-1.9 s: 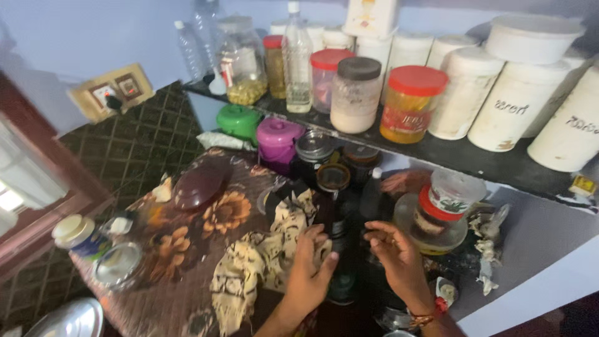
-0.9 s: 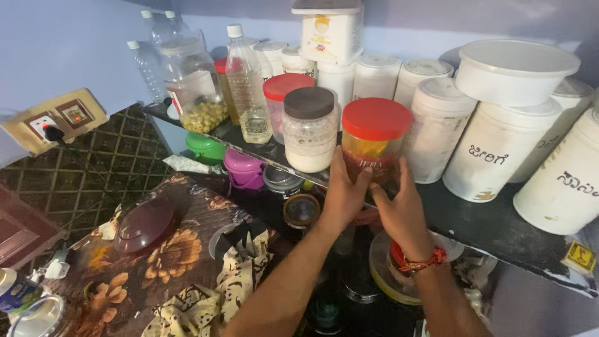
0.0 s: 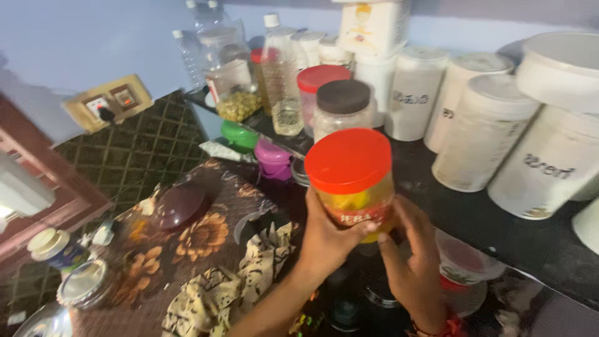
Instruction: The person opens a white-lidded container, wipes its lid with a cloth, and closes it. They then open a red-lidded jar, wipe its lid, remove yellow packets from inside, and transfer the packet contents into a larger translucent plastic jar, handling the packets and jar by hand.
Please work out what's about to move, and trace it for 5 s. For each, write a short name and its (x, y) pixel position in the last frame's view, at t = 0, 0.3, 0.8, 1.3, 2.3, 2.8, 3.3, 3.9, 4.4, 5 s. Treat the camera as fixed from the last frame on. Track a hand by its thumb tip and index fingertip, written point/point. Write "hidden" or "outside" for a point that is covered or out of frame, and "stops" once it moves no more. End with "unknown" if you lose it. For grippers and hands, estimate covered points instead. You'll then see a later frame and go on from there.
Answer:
clear plastic jar with red label: (357, 202) (367, 219) (408, 211) (403, 204) (386, 191) (392, 199) (385, 207) (392, 207) (390, 207) (386, 210)
red jar lid: (348, 159) (369, 173) (429, 179) (423, 178) (389, 173) (386, 172) (389, 178) (388, 178) (383, 175) (395, 180)
left hand: (375, 221)/(331, 177) (364, 235)/(325, 180) (398, 231)/(363, 168) (395, 225)/(364, 165) (377, 208)/(335, 151) (379, 211)/(337, 152) (381, 212)/(337, 152) (382, 213)/(343, 151) stops
right hand: (384, 235)/(397, 201) (391, 237)/(397, 203) (429, 199)/(449, 155) (387, 191)/(410, 138) (360, 202)/(354, 129) (358, 191)/(356, 125) (381, 211)/(343, 153) (360, 200)/(346, 129) (362, 202)/(352, 131) (386, 210)/(343, 143)

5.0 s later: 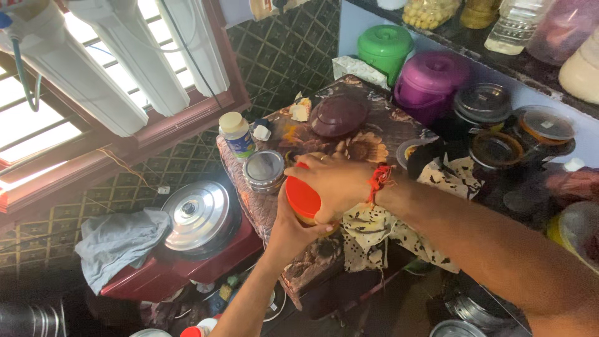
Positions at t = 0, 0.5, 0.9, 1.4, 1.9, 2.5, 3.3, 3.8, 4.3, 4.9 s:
clear plastic jar with red label: (311, 219) (312, 215) (316, 198) (316, 198) (314, 205) (304, 194) stops
red jar lid: (309, 192) (313, 191) (328, 173) (333, 176) (330, 182) (373, 173) (369, 210) (351, 206) (380, 197) (497, 206)
cream cloth with black pattern: (386, 229) (386, 229) (386, 229) (386, 229) (386, 229) (386, 229) (386, 229) (433, 203) (467, 219) outside
left hand: (332, 228)/(292, 178) (329, 226)/(295, 171) (332, 210)/(299, 156) (331, 212)/(304, 157) (326, 223)/(309, 162) (304, 218)/(269, 190) (345, 219)/(347, 211) (332, 225)/(332, 214) (356, 214)/(356, 213) (484, 214)/(484, 208)
right hand: (329, 223)/(288, 169) (339, 223)/(294, 168) (309, 186)/(325, 129) (319, 194)/(328, 132) (345, 213)/(304, 160) (371, 210)/(363, 141) (374, 238)/(382, 173) (385, 211)/(382, 200) (522, 199)/(508, 188) outside

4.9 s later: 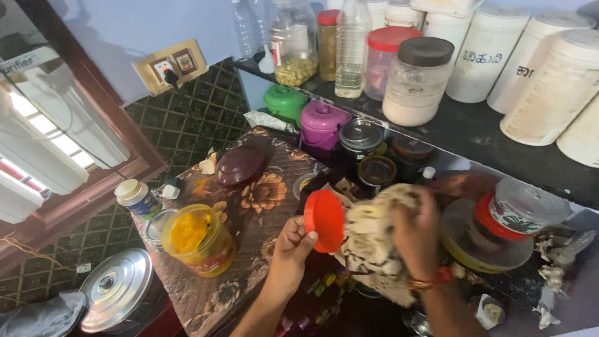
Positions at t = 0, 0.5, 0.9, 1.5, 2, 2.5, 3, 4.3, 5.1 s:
red jar lid: (324, 221) (326, 216) (319, 217) (307, 223) (318, 238) (314, 241) (301, 232) (311, 250) (302, 258)
cream cloth with black pattern: (376, 242) (357, 223) (353, 225) (349, 225) (346, 223) (336, 265) (342, 225) (322, 255) (330, 230)
left hand: (314, 230)/(317, 225) (303, 224)/(311, 216) (294, 227)/(305, 220) (284, 228)/(295, 222) (301, 245)/(312, 236) (297, 247)/(307, 239) (277, 241)/(289, 235) (298, 261)/(306, 253) (299, 266)/(298, 262)
right hand: (397, 204)/(400, 195) (322, 247)/(322, 244) (318, 241)/(321, 239) (324, 243)/(323, 239) (318, 238)/(320, 234) (318, 228)/(321, 222) (311, 260)/(311, 254) (319, 234)/(320, 231) (313, 255)/(316, 250)

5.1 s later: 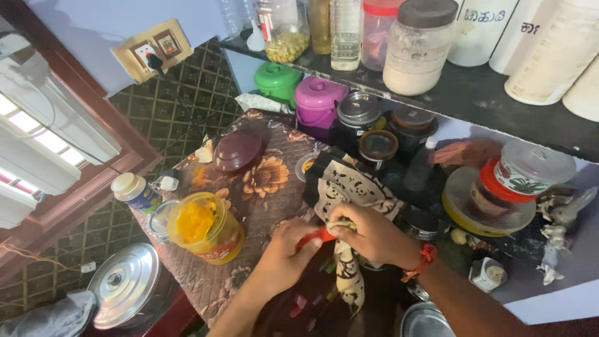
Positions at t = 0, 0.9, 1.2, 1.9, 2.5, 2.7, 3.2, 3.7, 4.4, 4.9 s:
red jar lid: (320, 235) (309, 230) (317, 233) (311, 229) (307, 225) (302, 219) (297, 217) (304, 214) (306, 218) (294, 213)
cream cloth with black pattern: (351, 206) (343, 236) (347, 235) (346, 233) (344, 227) (349, 204) (347, 207) (347, 206) (352, 207) (338, 237)
left hand: (317, 243)/(315, 239) (307, 227)/(307, 230) (297, 224)/(303, 230) (297, 224)/(302, 224) (276, 212)/(288, 209) (281, 219)/(277, 203) (274, 221)/(283, 202) (299, 230)/(287, 205) (303, 232)/(291, 207) (274, 222)/(274, 203)
right hand: (332, 232)/(334, 227) (323, 224)/(325, 219) (336, 221)/(339, 222) (333, 222)/(336, 221) (334, 220)/(336, 220) (324, 233)/(330, 227) (307, 250)/(310, 246) (304, 236)/(301, 224) (322, 212)/(315, 204) (353, 197)/(349, 191)

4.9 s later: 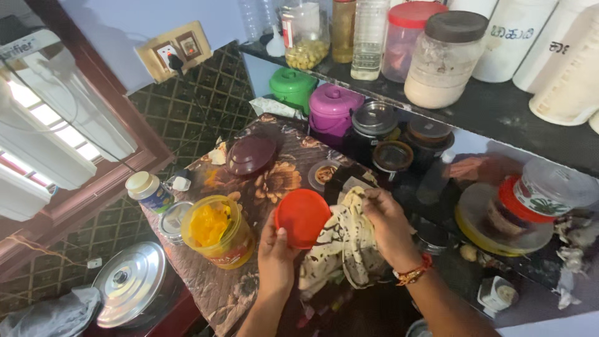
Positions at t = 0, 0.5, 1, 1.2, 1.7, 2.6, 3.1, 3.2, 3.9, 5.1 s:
red jar lid: (302, 218) (308, 219) (311, 240) (311, 232) (301, 220) (308, 217) (306, 226) (310, 228) (328, 225) (328, 209)
cream cloth with black pattern: (346, 243) (361, 223) (351, 207) (352, 203) (350, 221) (355, 218) (352, 212) (355, 213) (379, 216) (349, 278)
left hand: (282, 227)/(282, 207) (302, 236)/(289, 211) (304, 237)/(299, 212) (306, 234)/(297, 210) (289, 229)/(279, 205) (297, 235)/(290, 211) (295, 230)/(293, 209) (298, 231)/(296, 210) (316, 231)/(312, 206) (309, 221)/(304, 197)
right hand: (363, 204)/(358, 198) (313, 242)/(326, 221) (325, 237)/(321, 216) (325, 231)/(324, 208) (332, 237)/(325, 232) (314, 243)/(299, 237) (331, 264)/(322, 256) (332, 264)/(321, 257) (338, 236)/(323, 216) (327, 242)/(315, 228)

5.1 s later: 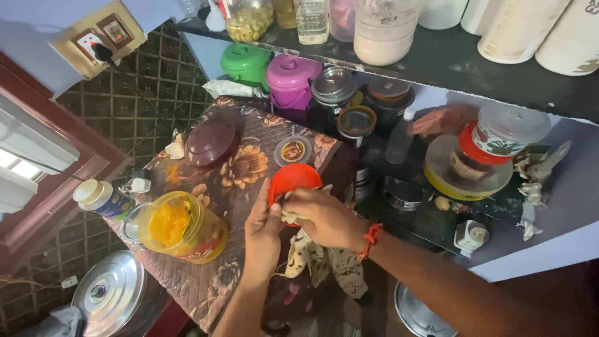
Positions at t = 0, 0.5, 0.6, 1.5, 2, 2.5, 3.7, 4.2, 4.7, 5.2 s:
clear plastic jar with red label: (183, 229) (183, 229) (183, 229) (183, 229) (183, 229) (183, 229) (183, 229) (183, 229) (194, 221) (209, 218)
red jar lid: (295, 189) (294, 206) (292, 202) (301, 211) (289, 207) (213, 225) (248, 229) (243, 193) (152, 229) (152, 229)
cream cloth with black pattern: (323, 255) (335, 227) (333, 227) (338, 256) (337, 241) (315, 172) (277, 171) stops
yellow packet: (169, 222) (169, 222) (169, 222) (169, 222) (169, 222) (169, 222) (169, 222) (167, 221) (183, 215) (201, 205)
left hand: (277, 205)/(269, 180) (282, 210)/(276, 186) (282, 210)/(273, 185) (287, 215)/(283, 192) (277, 213)/(269, 193) (226, 235)/(209, 214) (253, 218)/(254, 198) (175, 243)/(121, 226) (202, 235)/(141, 216) (214, 233)/(151, 211)
right hand: (297, 222)/(282, 211) (321, 203)/(307, 188) (317, 198)/(309, 185) (309, 210)/(296, 192) (319, 211)/(312, 201) (322, 97)/(321, 83) (305, 189)/(289, 193) (278, 164)/(282, 160) (213, 203)/(212, 187) (200, 192)/(204, 183)

